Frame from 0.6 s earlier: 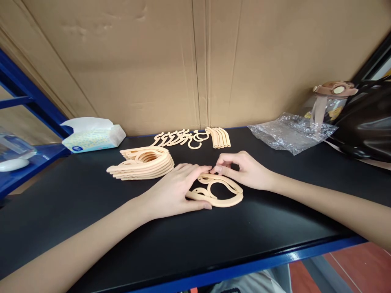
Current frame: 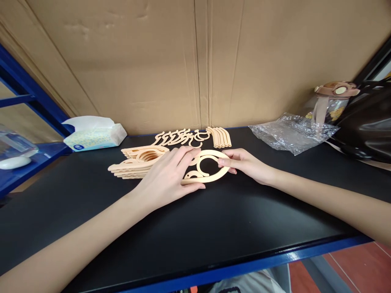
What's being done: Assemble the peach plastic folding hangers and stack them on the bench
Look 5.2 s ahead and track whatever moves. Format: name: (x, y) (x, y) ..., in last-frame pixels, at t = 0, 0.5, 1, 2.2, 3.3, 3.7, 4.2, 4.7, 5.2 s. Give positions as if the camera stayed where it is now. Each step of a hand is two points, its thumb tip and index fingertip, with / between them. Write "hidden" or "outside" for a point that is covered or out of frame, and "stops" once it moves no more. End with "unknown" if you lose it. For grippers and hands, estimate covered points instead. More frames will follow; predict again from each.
folded peach plastic hanger: (205, 167) (205, 168) (205, 174) (142, 148) (143, 154) stops
left hand: (203, 184)/(201, 152) (204, 187)/(205, 153) (205, 186)/(210, 157) (146, 160)/(152, 136) (146, 164)/(153, 142) (146, 165)/(152, 141) (135, 169)/(143, 143) stops
right hand: (218, 162)/(223, 169) (218, 163)/(221, 170) (219, 171)/(220, 177) (217, 158)/(217, 175) (216, 163)/(216, 176) stops

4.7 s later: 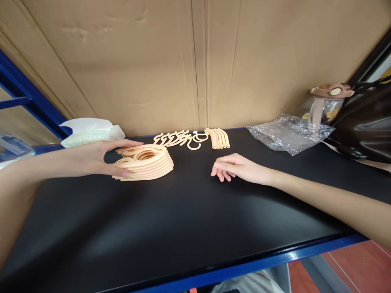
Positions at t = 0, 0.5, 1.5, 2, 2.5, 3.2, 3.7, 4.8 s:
left hand: (134, 171)/(141, 145) (135, 170)/(141, 144) (135, 168)/(141, 145) (138, 169)/(142, 146) (136, 168)/(139, 144) (136, 169)/(139, 143) (206, 190)/(214, 167) (214, 183)/(213, 165)
right hand: (214, 165)/(215, 178) (214, 165)/(215, 178) (215, 165)/(215, 179) (215, 165)/(215, 178) (214, 165)/(215, 179) (215, 165)/(215, 179) (215, 164)/(216, 175) (228, 149)/(229, 142)

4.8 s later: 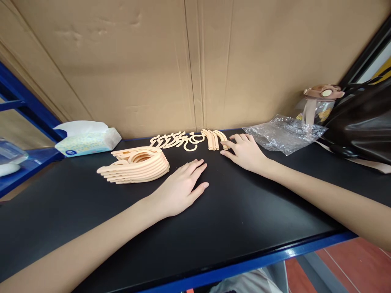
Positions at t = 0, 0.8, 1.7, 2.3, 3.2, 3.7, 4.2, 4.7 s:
pair of curved peach hanger arms: (222, 138) (234, 139) (204, 167) (205, 173) stops
left hand: (208, 185)/(207, 166) (208, 184)/(207, 166) (200, 172)/(201, 166) (200, 176)/(203, 173) (201, 178)/(201, 177) (206, 176)/(202, 168) (189, 139)/(192, 141) (194, 137)/(192, 142)
right hand: (223, 150)/(224, 143) (239, 141)/(239, 136) (217, 169)/(216, 169) (211, 174)/(208, 170) (211, 177)/(207, 173) (211, 179)/(208, 172) (212, 177)/(210, 172) (213, 177)/(211, 172)

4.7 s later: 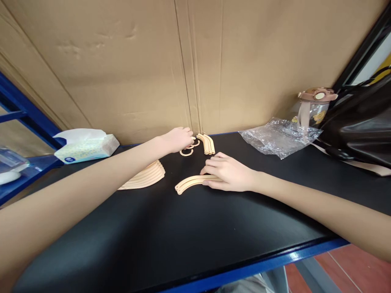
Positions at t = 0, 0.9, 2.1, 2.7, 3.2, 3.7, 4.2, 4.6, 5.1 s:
peach plastic hanger hook: (186, 151) (187, 152) (218, 195) (199, 183) (198, 182) (198, 181) (199, 178) (199, 178) (198, 182)
peach plastic hanger hook: hidden (187, 152) (216, 194) (196, 181) (196, 181) (196, 180) (197, 176) (197, 176) (195, 181)
left hand: (188, 143)/(186, 148) (185, 156)/(180, 157) (205, 201)/(207, 196) (133, 175)/(138, 152) (131, 177)/(137, 153) (133, 175)/(137, 153) (131, 177)/(138, 153) (132, 175)/(136, 146) (179, 198)/(191, 188)
right hand: (204, 184)/(204, 178) (204, 184)/(203, 178) (202, 170)/(202, 177) (200, 168)/(199, 172) (200, 168)/(200, 172) (201, 166)/(200, 170) (203, 163)/(203, 167) (203, 163)/(203, 167) (200, 170)/(202, 172)

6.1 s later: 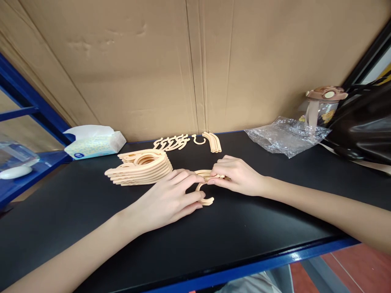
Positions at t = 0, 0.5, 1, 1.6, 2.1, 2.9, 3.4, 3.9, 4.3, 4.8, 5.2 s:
peach plastic hanger hook: (201, 190) (201, 190) (195, 144) (204, 140) (200, 143) stops
pair of peach hanger hinge pieces: (181, 143) (181, 143) (181, 143) (181, 143) (181, 143) (183, 144) (184, 144) (211, 158) (202, 194) (192, 198) (193, 199)
left hand: (201, 203)/(202, 200) (201, 203)/(200, 208) (199, 158)/(191, 160) (206, 148)/(202, 146) (188, 144)/(179, 140) (190, 148)/(182, 147) (192, 147)/(185, 145) (195, 171)/(189, 173) (190, 209)/(181, 210) (186, 213)/(178, 214) (195, 209)/(184, 208)
right hand: (210, 183)/(215, 184) (208, 190)/(218, 183) (209, 192)/(216, 186) (210, 192)/(215, 185) (211, 192)/(217, 185) (210, 191)/(217, 185) (211, 191)/(217, 185) (212, 191)/(215, 184) (210, 192)/(217, 183) (212, 181)/(208, 168) (212, 176)/(209, 174)

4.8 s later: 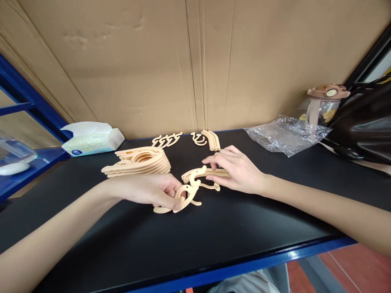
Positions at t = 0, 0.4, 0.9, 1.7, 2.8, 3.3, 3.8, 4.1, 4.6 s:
peach plastic hanger hook: (197, 189) (197, 189) (197, 189) (197, 189) (197, 189) (197, 189) (199, 191) (199, 191) (219, 162)
pair of peach hanger hinge pieces: (186, 196) (188, 197) (187, 193) (186, 196) (180, 194) (182, 184) (184, 179) stops
left hand: (182, 212)/(173, 212) (190, 207)/(179, 207) (197, 178)/(191, 185) (197, 182)/(193, 195) (189, 183)/(186, 195) (184, 180)/(173, 193) (183, 178)/(174, 185) (182, 178)/(177, 181) (181, 174)/(179, 175)
right hand: (208, 179)/(205, 166) (209, 174)/(206, 172) (208, 181)/(207, 177) (207, 182)/(212, 176) (209, 178)/(208, 175) (211, 167)/(210, 166) (208, 185)/(211, 184) (206, 183)/(209, 183) (214, 169)/(213, 171)

